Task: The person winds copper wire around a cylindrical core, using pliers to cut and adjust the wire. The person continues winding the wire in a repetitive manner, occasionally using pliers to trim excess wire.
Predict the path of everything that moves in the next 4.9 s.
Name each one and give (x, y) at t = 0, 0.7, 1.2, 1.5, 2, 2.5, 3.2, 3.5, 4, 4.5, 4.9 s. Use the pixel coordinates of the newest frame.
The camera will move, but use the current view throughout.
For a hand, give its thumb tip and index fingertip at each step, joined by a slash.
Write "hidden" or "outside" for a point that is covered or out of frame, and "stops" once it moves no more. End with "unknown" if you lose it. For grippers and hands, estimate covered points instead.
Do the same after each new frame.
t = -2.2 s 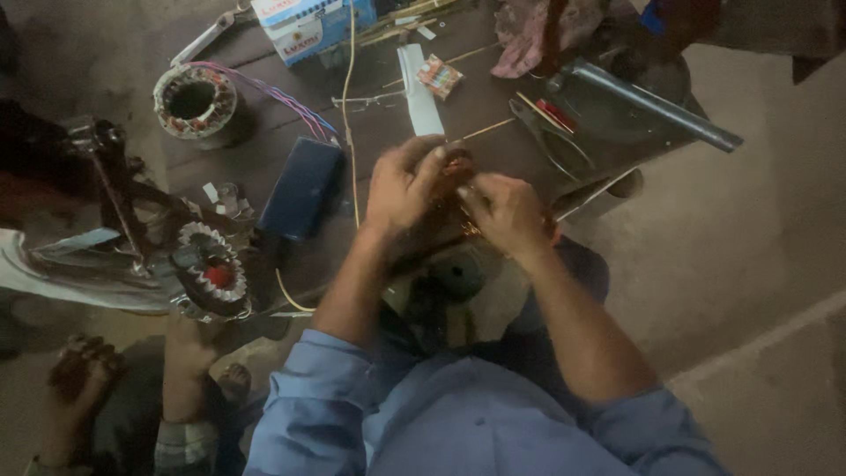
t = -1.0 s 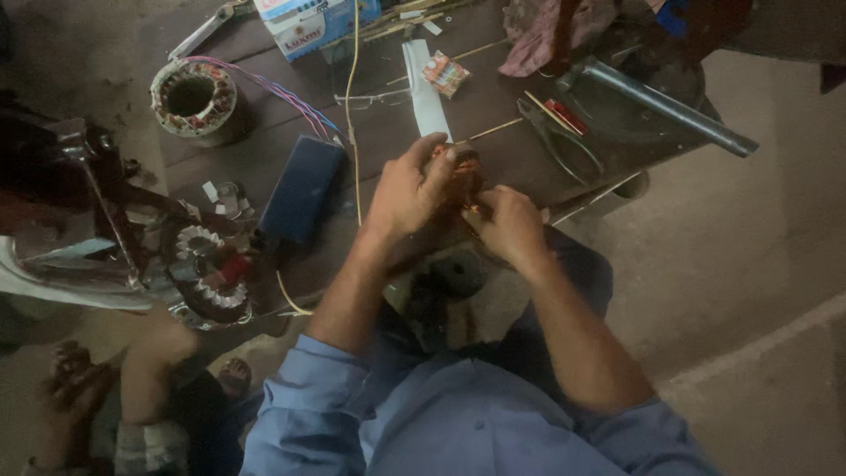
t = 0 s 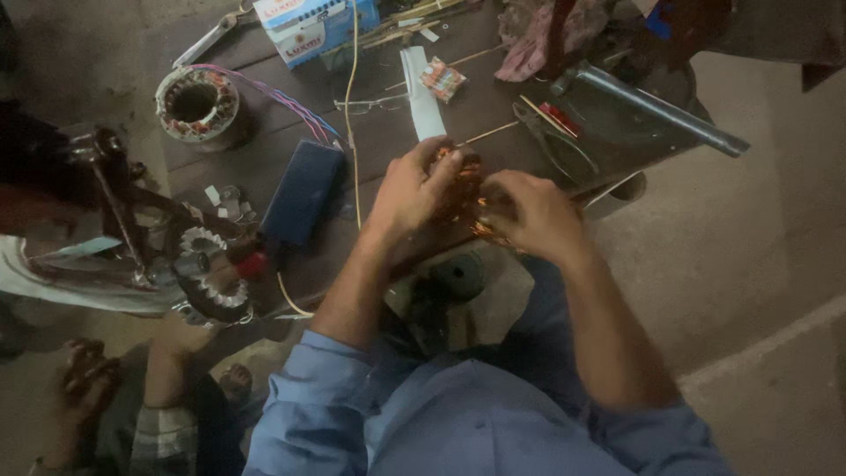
copper wire coil bundle: (493, 227) (493, 225) (501, 227) (492, 222) (503, 230) (506, 229) (522, 221) stops
dark metal pliers: (551, 138) (551, 138) (551, 138) (551, 138) (551, 138) (551, 138) (551, 138) (551, 138) (580, 166) (491, 245) (487, 220)
right hand: (483, 212)/(486, 189) (473, 217)/(488, 190) (485, 193)/(493, 171) (468, 220)/(496, 194) (495, 201)/(502, 196) (493, 193)/(499, 187) (545, 197)/(547, 171) (537, 164)/(562, 139) (559, 190)/(571, 170) (509, 271)/(512, 248) (493, 254)/(494, 235)

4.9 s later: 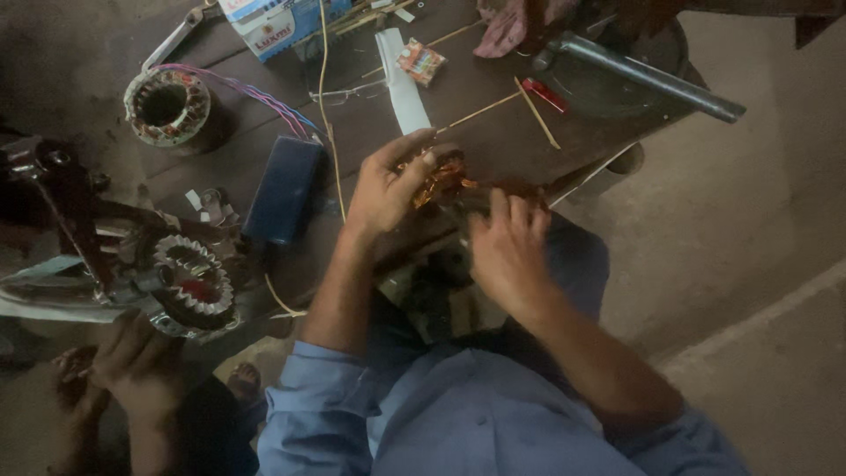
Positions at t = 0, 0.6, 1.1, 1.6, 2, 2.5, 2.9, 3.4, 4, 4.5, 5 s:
cylindrical stator core with copper windings: (435, 178) (417, 173) (420, 173) (425, 177) (414, 171) (418, 171) (421, 170) (425, 170) (429, 173) (411, 172) (420, 182)
copper wire coil bundle: (513, 196) (513, 196) (504, 175) (500, 202) (496, 204) (486, 205) (486, 205) (498, 203) (492, 203) (519, 208) (544, 228)
dark metal pliers: (471, 208) (461, 225) (455, 205) (464, 222) (452, 209) (578, 158) (558, 131) stops
left hand: (430, 158)/(430, 131) (406, 149)/(412, 129) (412, 149)/(417, 131) (419, 156)/(424, 134) (392, 142)/(401, 127) (403, 142)/(410, 126) (411, 143)/(415, 128) (417, 146)/(414, 129) (415, 147)/(413, 130) (385, 137)/(395, 126) (386, 150)/(395, 139)
right hand: (481, 241)/(481, 221) (453, 238)/(457, 247) (473, 239)/(475, 215) (460, 239)/(474, 241) (451, 231)/(448, 241) (566, 201)/(577, 187) (462, 226)/(473, 210) (444, 210)/(450, 201) (457, 223)/(457, 219) (536, 228)/(531, 225) (583, 225)/(578, 224)

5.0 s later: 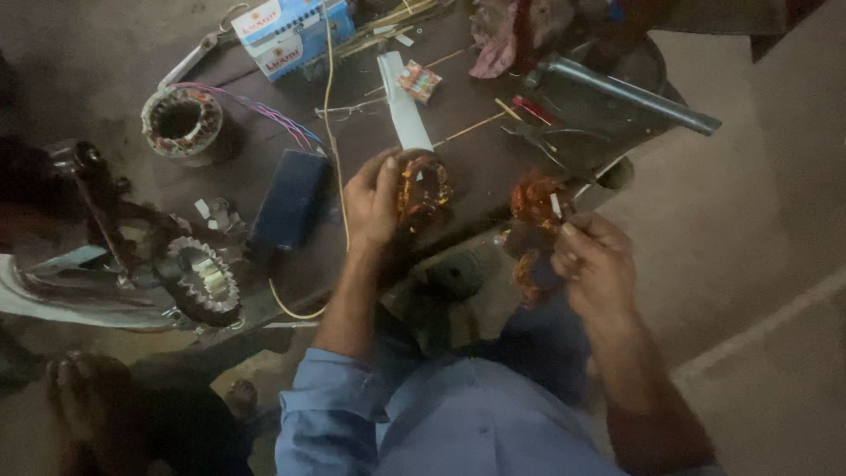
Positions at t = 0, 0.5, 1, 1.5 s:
copper wire coil bundle: (537, 231) (722, 255) (538, 252) (499, 265)
left hand: (388, 158)/(396, 149) (361, 145)/(382, 147) (376, 166)/(368, 163) (517, 267)/(522, 230)
right hand: (573, 227)/(568, 226) (765, 260)/(753, 256) (599, 242)/(577, 220) (545, 246)/(525, 240)

